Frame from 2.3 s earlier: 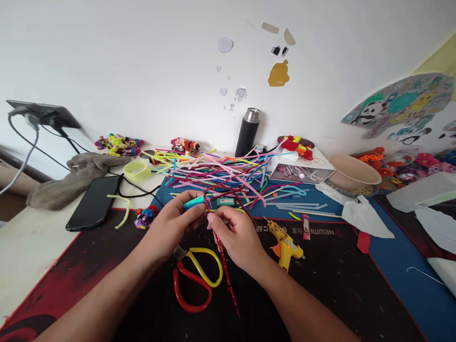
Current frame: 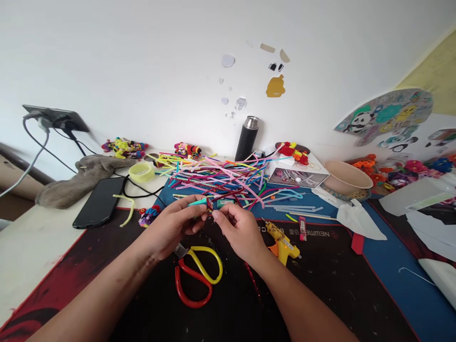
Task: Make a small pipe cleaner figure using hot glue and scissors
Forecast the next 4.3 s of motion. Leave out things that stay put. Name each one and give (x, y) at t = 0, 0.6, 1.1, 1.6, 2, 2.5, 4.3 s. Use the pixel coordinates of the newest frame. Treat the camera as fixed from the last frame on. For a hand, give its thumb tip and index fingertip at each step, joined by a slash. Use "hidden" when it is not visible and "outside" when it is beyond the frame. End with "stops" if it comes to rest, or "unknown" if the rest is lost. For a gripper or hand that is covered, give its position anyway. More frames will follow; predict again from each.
multicolored pipe cleaner figure: (202, 202) (201, 204) (200, 203) (201, 203) (201, 207) (202, 215) (209, 215)
left hand: (212, 206)/(206, 212) (215, 208)/(206, 212) (213, 207)/(200, 216) (212, 205)/(206, 207) (211, 204)/(205, 210) (212, 203)/(208, 212) (222, 222)/(216, 205)

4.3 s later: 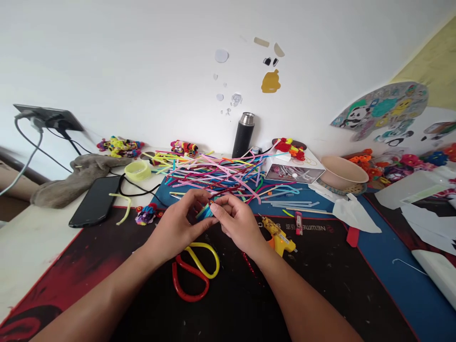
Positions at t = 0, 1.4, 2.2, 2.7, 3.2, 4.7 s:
multicolored pipe cleaner figure: (204, 212) (196, 203) (197, 203) (200, 207) (200, 211) (201, 205)
sparkly red pipe cleaner: hidden (222, 249) (231, 252) (226, 248) (240, 250) (213, 198)
left hand: (218, 218)/(212, 201) (200, 204)/(200, 198) (207, 204)/(201, 197) (212, 204)/(202, 198) (208, 202)/(205, 200) (209, 207)/(214, 193)

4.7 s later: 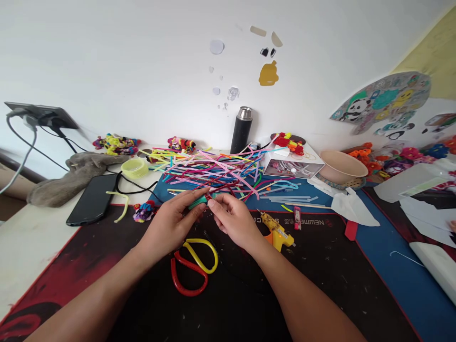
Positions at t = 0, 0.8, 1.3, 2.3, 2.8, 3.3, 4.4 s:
multicolored pipe cleaner figure: (199, 201) (198, 199) (198, 199) (202, 209) (206, 209) (208, 208) (204, 203)
left hand: (207, 203)/(211, 190) (203, 200)/(208, 185) (209, 200)/(208, 189) (207, 200)/(217, 201) (208, 200)/(220, 195) (211, 204)/(217, 198) (210, 207)/(211, 192)

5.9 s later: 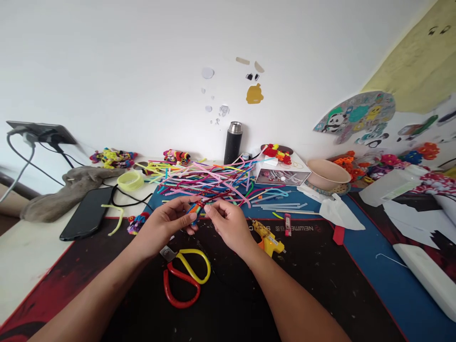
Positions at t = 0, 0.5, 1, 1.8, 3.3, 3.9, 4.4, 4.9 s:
left hand: (200, 212)/(201, 199) (199, 213)/(200, 200) (198, 213)/(202, 199) (198, 213)/(201, 199) (206, 215)/(211, 203) (204, 212)/(203, 198) stops

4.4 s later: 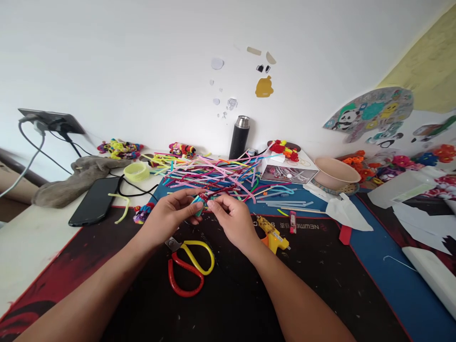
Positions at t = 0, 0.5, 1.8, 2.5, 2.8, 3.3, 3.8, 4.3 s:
left hand: (208, 203)/(206, 193) (206, 203)/(207, 194) (206, 202)/(218, 195) (211, 209)/(209, 196) (208, 204)/(204, 191) (207, 204)/(203, 193) stops
right hand: (209, 200)/(211, 211) (208, 201)/(208, 210) (206, 197)/(207, 210) (203, 201)/(206, 207) (201, 206)/(204, 215) (206, 203)/(206, 212) stops

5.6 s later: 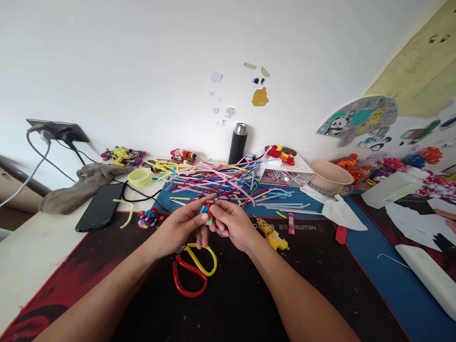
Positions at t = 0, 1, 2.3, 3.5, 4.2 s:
multicolored pipe cleaner figure: (207, 212) (203, 221) (203, 207) (202, 212) (206, 210)
left hand: (213, 214)/(221, 197) (206, 207)/(204, 210) (209, 211)/(207, 199) (205, 210)/(211, 202) (215, 217)/(215, 197)

